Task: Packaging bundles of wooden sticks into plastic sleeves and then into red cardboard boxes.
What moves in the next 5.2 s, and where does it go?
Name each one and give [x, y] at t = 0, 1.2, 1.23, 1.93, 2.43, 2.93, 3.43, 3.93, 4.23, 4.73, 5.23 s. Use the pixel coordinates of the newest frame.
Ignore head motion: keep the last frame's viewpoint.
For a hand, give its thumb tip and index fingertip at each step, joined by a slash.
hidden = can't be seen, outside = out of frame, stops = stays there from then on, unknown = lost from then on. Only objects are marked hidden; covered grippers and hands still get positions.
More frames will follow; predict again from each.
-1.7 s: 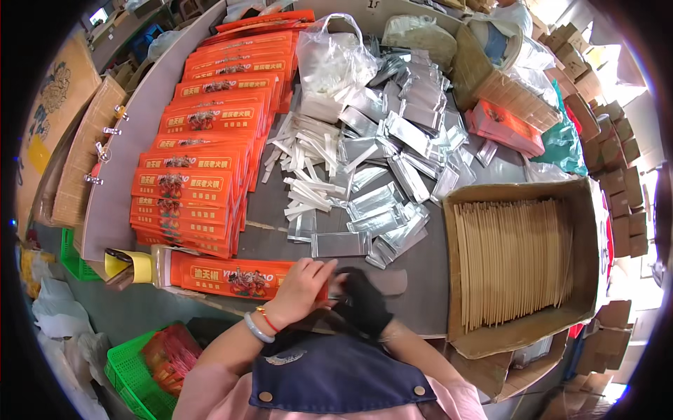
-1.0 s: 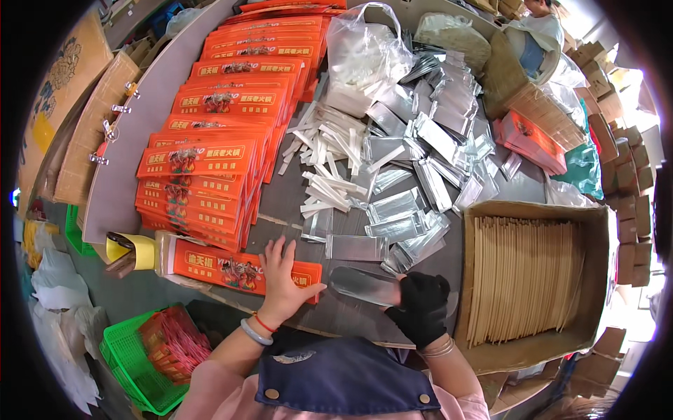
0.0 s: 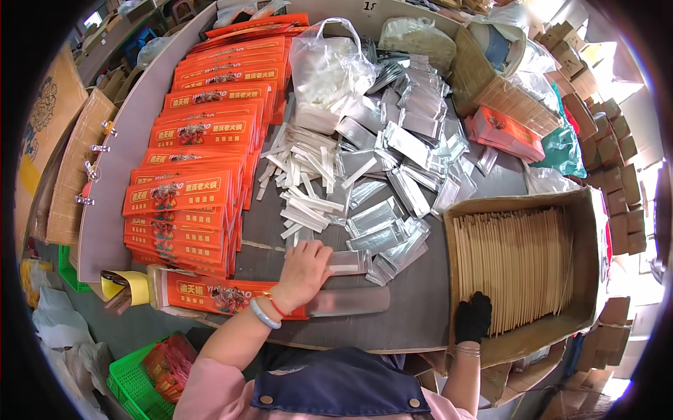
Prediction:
flat metal guide blade: [347, 301] [347, 301] [347, 301] [347, 301] [350, 301] [345, 310] [359, 310] stops
red printed sleeve: [231, 296] [236, 298] [236, 297] [247, 304] [205, 259] [172, 227] stops
pair of wooden chopsticks: hidden [464, 254] [464, 254] [360, 295] hidden hidden hidden hidden hidden hidden hidden
pair of wooden chopsticks: hidden hidden hidden hidden hidden hidden hidden hidden hidden [456, 255] [370, 296]
clear plastic packet: [345, 262] [343, 301] [343, 301] [337, 299] hidden hidden hidden hidden hidden hidden hidden
clear plastic packet: hidden hidden hidden hidden hidden [374, 241] [374, 241] [374, 241] [374, 241] [377, 239] [344, 302]
white wrapped toothpick: [343, 268] [342, 301] [342, 301] hidden hidden hidden hidden hidden hidden hidden hidden
white wrapped toothpick: hidden hidden hidden hidden hidden hidden hidden [321, 242] [353, 241] [372, 243] [343, 300]
left hand: [327, 269]/[327, 259] [308, 315]/[305, 288] [308, 316]/[305, 288] [324, 318]/[327, 284] [280, 283]/[287, 276] [309, 298]/[277, 260] [308, 250]/[297, 230] [313, 251]/[307, 247] [343, 249]/[341, 244] [361, 254]/[354, 245] [312, 316]/[310, 287]
right hand: [467, 301]/[471, 301] [467, 303]/[471, 298] [468, 303]/[472, 297] [382, 301]/[385, 289] [373, 315]/[391, 286] [368, 322]/[383, 292] [395, 297]/[410, 278] [468, 302]/[476, 302] [467, 303]/[474, 301] [458, 301]/[466, 301] [418, 311]/[415, 297]

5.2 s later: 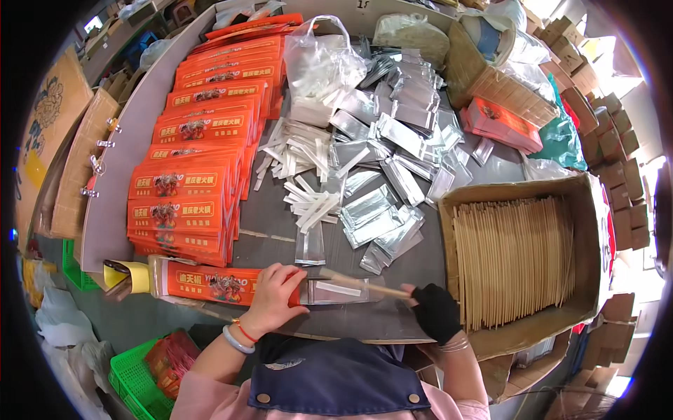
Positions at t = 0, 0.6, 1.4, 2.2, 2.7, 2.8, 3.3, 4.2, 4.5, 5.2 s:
flat metal guide blade: [363, 290] [363, 290] [345, 288] [336, 294] [336, 294] [336, 294] [336, 294] [345, 285] [348, 286] [335, 302]
red printed sleeve: [233, 286] [244, 287] [179, 167] stops
red printed sleeve: hidden hidden [223, 284] [223, 284] [223, 284] [223, 284] [232, 285] [209, 256] [171, 196] [171, 196]
pair of wooden chopsticks: hidden hidden hidden hidden [457, 249] [454, 248] [402, 277] hidden hidden hidden
clear plastic packet: hidden hidden [368, 206] [368, 206] [372, 204] [373, 207] [340, 292] hidden hidden hidden
clear plastic packet: hidden hidden [373, 227] [355, 236] stops
white wrapped toothpick: hidden hidden hidden [322, 208] [327, 247] [328, 255] [333, 296] hidden hidden hidden
left hand: [307, 306]/[305, 276] [318, 305]/[327, 272] [305, 289]/[273, 252] [315, 216]/[313, 215] [358, 216]/[355, 203] [360, 215]/[358, 205] [316, 306]/[314, 278] [285, 277]/[299, 270] [299, 286]/[275, 247] [317, 224]/[311, 218]
right hand: [415, 301]/[411, 287] [325, 309]/[332, 277] [364, 309]/[373, 278] [368, 266]/[387, 240] [456, 296]/[464, 296] [455, 296]/[463, 295] [443, 295]/[444, 282] [366, 313]/[384, 282] [368, 308]/[389, 281] [443, 285]/[459, 278]

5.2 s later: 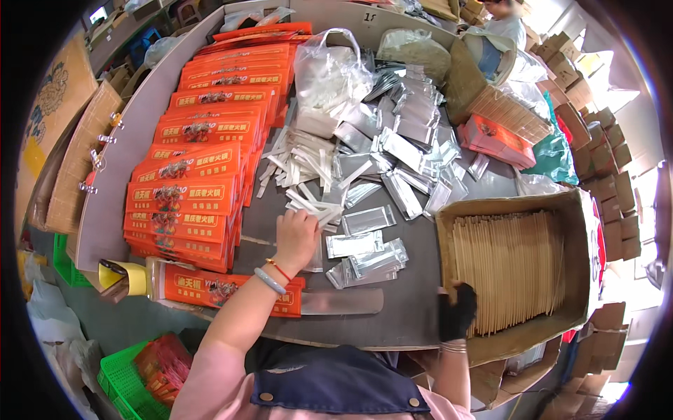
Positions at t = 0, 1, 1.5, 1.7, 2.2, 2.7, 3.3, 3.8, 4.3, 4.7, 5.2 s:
flat metal guide blade: [341, 302] [341, 302] [341, 302] [341, 302] [344, 292] [347, 300] [341, 300] [341, 300] [341, 300] [341, 300] [363, 280]
red printed sleeve: [225, 292] [225, 292] [242, 296] [239, 290] [211, 264] [181, 181] [181, 181] [181, 181] [181, 181] [181, 181] hidden
red printed sleeve: hidden hidden hidden hidden [228, 288] [228, 288] [228, 288] [228, 288] [236, 289] [261, 294] [186, 181]
pair of wooden chopsticks: hidden [458, 258] [349, 301] [353, 293] hidden hidden hidden hidden hidden hidden hidden
pair of wooden chopsticks: hidden hidden hidden hidden hidden hidden hidden [464, 261] [350, 301] hidden hidden
clear plastic packet: [368, 219] [348, 300] [341, 301] [341, 301] hidden hidden hidden hidden hidden hidden hidden
clear plastic packet: [354, 244] [354, 244] [354, 244] [354, 244] [354, 244] [354, 244] [354, 244] [360, 246] [340, 299] hidden hidden
white wrapped toothpick: [327, 214] [345, 297] hidden hidden hidden hidden hidden hidden hidden hidden hidden
white wrapped toothpick: hidden hidden hidden hidden hidden hidden [321, 216] [356, 244] [330, 304] hidden hidden
left hand: [320, 231]/[314, 226] [338, 299]/[337, 287] [322, 322]/[325, 287] [321, 315]/[322, 279] [295, 285]/[298, 280] [308, 297]/[277, 258] [312, 225]/[310, 217] [344, 252]/[341, 240] [313, 316]/[312, 285] [326, 309]/[336, 279] [261, 236]/[263, 212]
right hand: [439, 295]/[454, 288] [462, 299]/[471, 292] [366, 309]/[363, 297] [378, 298]/[382, 291] [368, 311]/[383, 281] [367, 320]/[379, 293] [454, 299]/[466, 295] [466, 301]/[473, 298] [388, 308]/[385, 298] [344, 309]/[352, 293] [375, 309]/[394, 285]

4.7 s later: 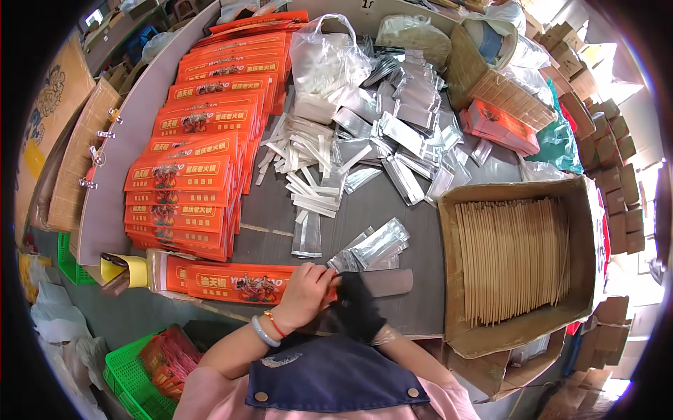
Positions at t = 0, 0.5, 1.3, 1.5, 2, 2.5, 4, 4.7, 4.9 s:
flat metal guide blade: [381, 282] [359, 268] [322, 290] [352, 287] [352, 287] [352, 287] [345, 288] stops
red printed sleeve: [258, 286] [179, 176] [178, 158] [178, 158] [178, 158] [178, 158] hidden hidden hidden
pair of wooden chopsticks: hidden hidden hidden hidden [458, 247] [383, 261] hidden hidden hidden
clear plastic packet: [380, 243] [380, 243] [380, 243] [380, 243] [385, 239] [353, 287] hidden hidden hidden
white wrapped toothpick: hidden hidden hidden [317, 210] [378, 242] [349, 288] hidden hidden hidden
white wrapped toothpick: hidden hidden hidden hidden hidden hidden hidden [305, 192] [341, 220]
left hand: [325, 299]/[333, 268] [255, 227]/[256, 203] [309, 260]/[296, 228] [314, 214]/[313, 209] [369, 252]/[366, 239] [336, 295]/[337, 280] [307, 289]/[277, 249] [310, 210]/[310, 208] [334, 226]/[332, 222]
right hand: [343, 298]/[350, 282] [374, 298]/[393, 272] [336, 300]/[346, 271] [449, 284]/[463, 277] [463, 292]/[468, 291] [430, 287]/[427, 278] [367, 309]/[378, 278] [465, 289]/[473, 287] [463, 289]/[469, 289]

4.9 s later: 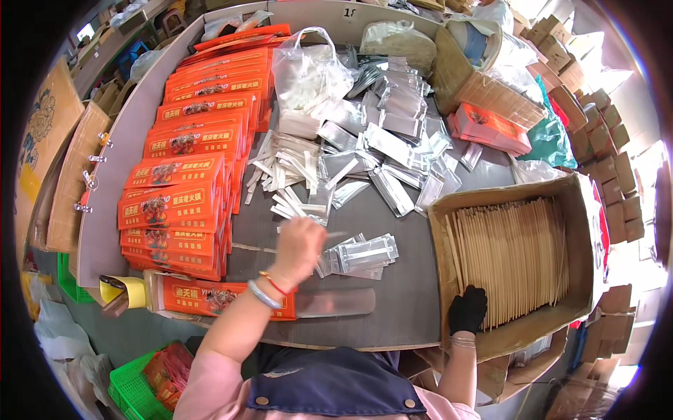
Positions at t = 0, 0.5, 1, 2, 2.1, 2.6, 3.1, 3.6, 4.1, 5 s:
red printed sleeve: [221, 298] [221, 298] [229, 303] [163, 260] stops
red printed sleeve: hidden hidden hidden [224, 301] [224, 301] [224, 301] [224, 301] [224, 301] [224, 301] [239, 305]
pair of wooden chopsticks: [455, 254] [454, 251] [345, 304] hidden hidden hidden hidden hidden hidden hidden
pair of wooden chopsticks: hidden hidden hidden hidden hidden hidden [457, 253] [460, 239] [426, 244] [349, 297]
clear plastic packet: [369, 253] [368, 253] [333, 304] hidden hidden hidden hidden hidden hidden hidden
clear plastic packet: hidden hidden [366, 254] [366, 254] [366, 254] [366, 254] [366, 254] [369, 251] [368, 254] [329, 303]
white wrapped toothpick: [332, 235] [330, 268] [329, 301] hidden hidden hidden hidden hidden hidden hidden
white wrapped toothpick: hidden [297, 227] [297, 227] [297, 227] [297, 227] [300, 227] [345, 243] [368, 253] [367, 257] hidden
left hand: [326, 241]/[323, 237] [355, 265]/[355, 254] [311, 324]/[308, 290] [274, 276]/[258, 250] [300, 302]/[270, 267] [300, 256]/[289, 233] [344, 260]/[340, 255] [357, 263]/[356, 251] [357, 261]/[356, 250] [315, 320]/[315, 287]
right hand: [461, 297]/[466, 296] [469, 290]/[473, 283] [372, 310]/[369, 299] [365, 311]/[381, 284] [364, 317]/[377, 289] [370, 299]/[381, 276] [460, 298]/[466, 296] [464, 287]/[465, 284] [442, 287]/[442, 283] [379, 300]/[379, 289]

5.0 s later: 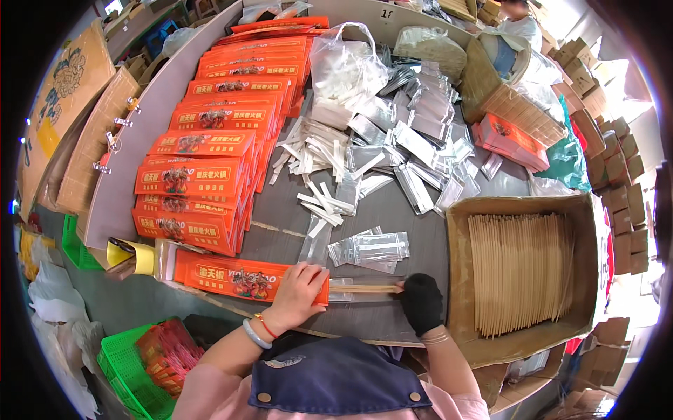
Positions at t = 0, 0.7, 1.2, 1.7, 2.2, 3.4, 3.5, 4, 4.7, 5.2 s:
flat metal guide blade: [363, 290] [368, 267] [330, 290] [364, 287] [364, 287] [364, 287] [364, 287] [364, 287] [357, 287] [358, 293]
red printed sleeve: [252, 281] [186, 169] [191, 172] [191, 172] [191, 172] [191, 172] [191, 172] [191, 172] [191, 172] hidden
red printed sleeve: hidden [241, 274] [241, 274] [241, 274] [241, 274] [244, 275] [243, 275] [256, 279] [187, 163] [187, 163]
pair of wooden chopsticks: hidden hidden hidden hidden [471, 261] [371, 295] [359, 293] hidden hidden hidden
white wrapped toothpick: hidden hidden [321, 224] [322, 226] [330, 236] [342, 291] [342, 291] hidden hidden hidden
left hand: [326, 307]/[332, 272] [267, 224]/[264, 200] [316, 289]/[287, 246] [322, 238]/[316, 226] [323, 247]/[315, 229] [317, 301]/[319, 271] [315, 305]/[316, 273] [331, 300]/[344, 279] [315, 289]/[287, 247] [345, 261]/[342, 240]
right hand: [391, 295]/[393, 284] [381, 300]/[405, 273] [339, 311]/[347, 281] [472, 299]/[486, 294] [471, 304]/[477, 302] [417, 307]/[414, 298] [401, 307]/[399, 298] [342, 307]/[350, 286] [376, 312]/[391, 283] [394, 294]/[408, 274]

